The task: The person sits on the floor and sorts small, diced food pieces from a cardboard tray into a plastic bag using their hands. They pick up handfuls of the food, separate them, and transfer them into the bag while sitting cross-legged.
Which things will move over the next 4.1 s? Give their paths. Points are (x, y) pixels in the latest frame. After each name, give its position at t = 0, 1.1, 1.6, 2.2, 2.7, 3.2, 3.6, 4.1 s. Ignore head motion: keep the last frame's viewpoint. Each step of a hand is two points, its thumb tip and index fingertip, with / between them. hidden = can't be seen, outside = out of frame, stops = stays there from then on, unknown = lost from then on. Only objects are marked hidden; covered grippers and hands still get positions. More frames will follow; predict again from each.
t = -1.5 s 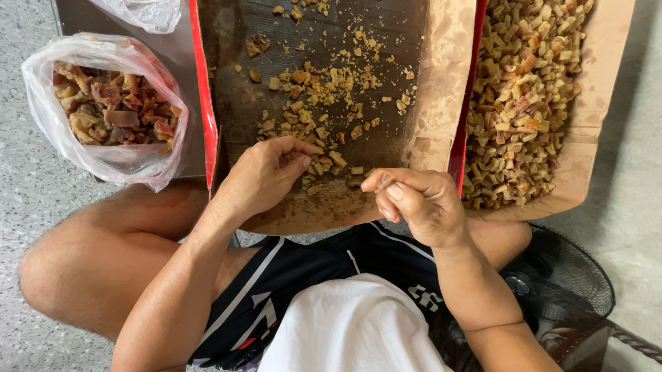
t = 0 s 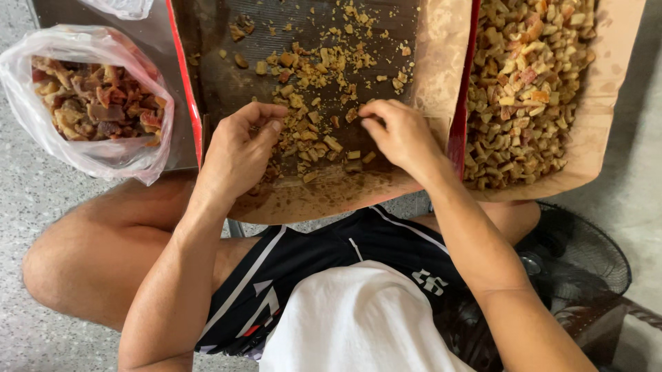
small golden food piece: (352, 115) (406, 123) hidden hidden hidden hidden hidden hidden
small yellow food piece: (405, 51) (405, 51) (405, 51) (405, 51) (405, 51) (405, 51) (403, 76) (398, 118)
left hand: (278, 121)/(284, 111) (287, 129)/(290, 121) (291, 132)/(294, 123) (291, 135)/(294, 127) (296, 136)/(298, 128) (290, 131)/(293, 123) (301, 147)/(304, 137) (302, 148)/(304, 141)
right hand: (364, 125)/(364, 113) (399, 106)/(387, 112) (405, 84)/(413, 85) (390, 91)/(409, 81) (404, 92)/(411, 88) (460, 57)/(454, 40) (407, 52)/(398, 50) (404, 112)/(395, 102)

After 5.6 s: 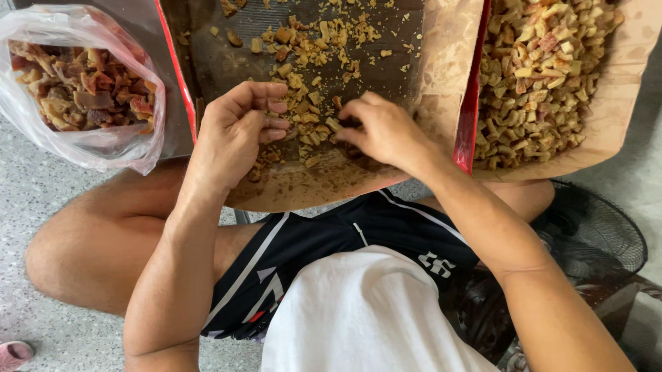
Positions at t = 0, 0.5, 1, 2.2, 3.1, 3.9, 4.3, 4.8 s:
small yellow food piece: hidden hidden hidden hidden hidden (250, 156) (250, 156) (272, 147)
left hand: (258, 111)/(283, 89) (258, 115)/(282, 91) (264, 114)/(284, 94) (201, 75)/(217, 50) (168, 61)/(192, 37) (175, 61)/(195, 38) (173, 64)/(191, 41) (183, 60)/(204, 39)
right hand: (345, 139)/(346, 118) (374, 120)/(368, 108) (359, 151)/(357, 130) (517, 67)/(535, 47) (267, 166)/(251, 165) (320, 140)/(310, 134) (284, 158)/(276, 146) (283, 162)/(277, 150)

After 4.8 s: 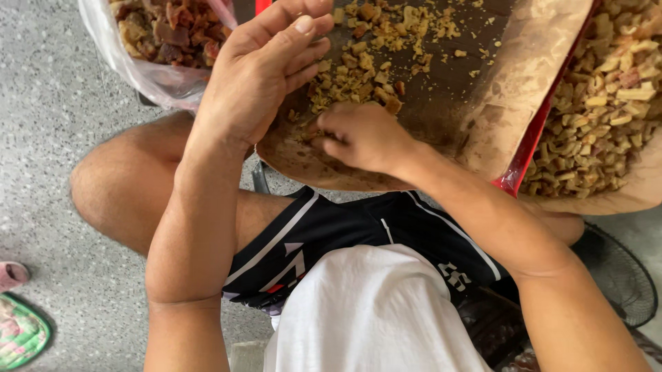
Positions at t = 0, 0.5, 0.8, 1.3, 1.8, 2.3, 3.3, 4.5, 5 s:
orange-brown food piece: (393, 105) (393, 105) (393, 105) (393, 105) (412, 111) (430, 117) hidden hidden hidden
small yellow food piece: (338, 131) (372, 125) (412, 123) hidden hidden hidden hidden hidden hidden
left hand: (302, 23)/(322, 8) (302, 30)/(324, 10) (294, 26)/(315, 8) (301, 28)/(320, 10) (305, 29)/(325, 11) (300, 32)/(319, 14) (329, 64)/(336, 37) (322, 63)/(330, 34) (323, 58)/(333, 32)
right hand: (336, 148)/(332, 135) (385, 125)/(383, 127) (419, 126)/(412, 126) (410, 126)/(417, 108) (440, 116)/(433, 108) (425, 115)/(415, 125) (581, 118)/(584, 105) (417, 85)/(420, 72) (449, 57)/(438, 83)

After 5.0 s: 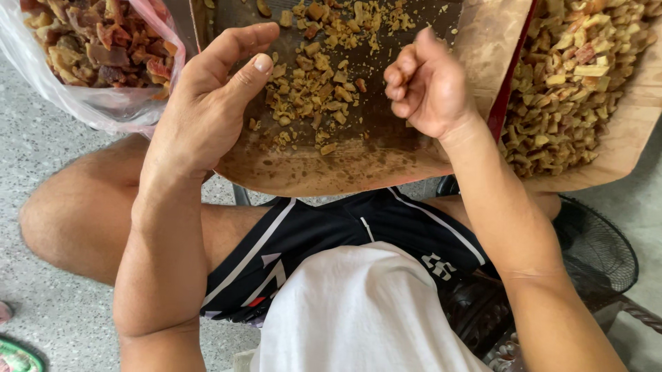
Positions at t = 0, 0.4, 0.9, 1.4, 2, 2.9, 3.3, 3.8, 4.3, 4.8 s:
handful of diced food pieces: hidden hidden hidden (381, 95) (463, 93) (604, 88) hidden hidden hidden hidden
left hand: (267, 61)/(277, 31) (268, 58)/(277, 30) (269, 60)/(278, 32) (275, 65)/(281, 34) (272, 62)/(278, 33) (259, 57)/(263, 23) (259, 55)/(265, 22) (262, 61)/(270, 25) stops
right hand: (407, 45)/(400, 74) (343, 93)/(356, 84) (360, 84)/(358, 82) (364, 102)/(366, 99) (337, 134)/(340, 115) (577, 86)/(579, 74) (400, 101)/(401, 84) (365, 78)/(363, 75) (314, 73)/(325, 59) (356, 39)/(330, 35)

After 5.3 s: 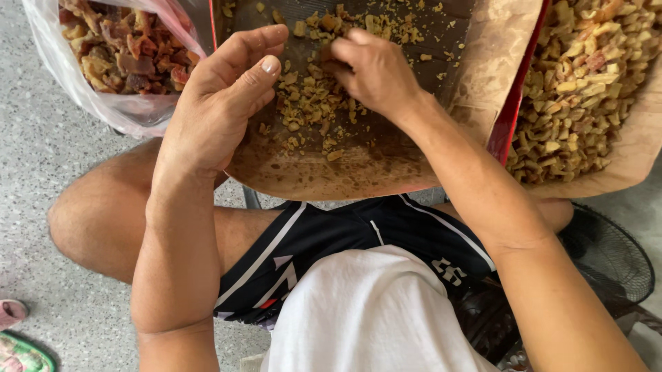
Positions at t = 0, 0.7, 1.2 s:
handful of diced food pieces: (371, 60) (391, 71) hidden
right hand: (336, 66)/(329, 57) (378, 54)/(373, 52) (347, 97)/(345, 85)

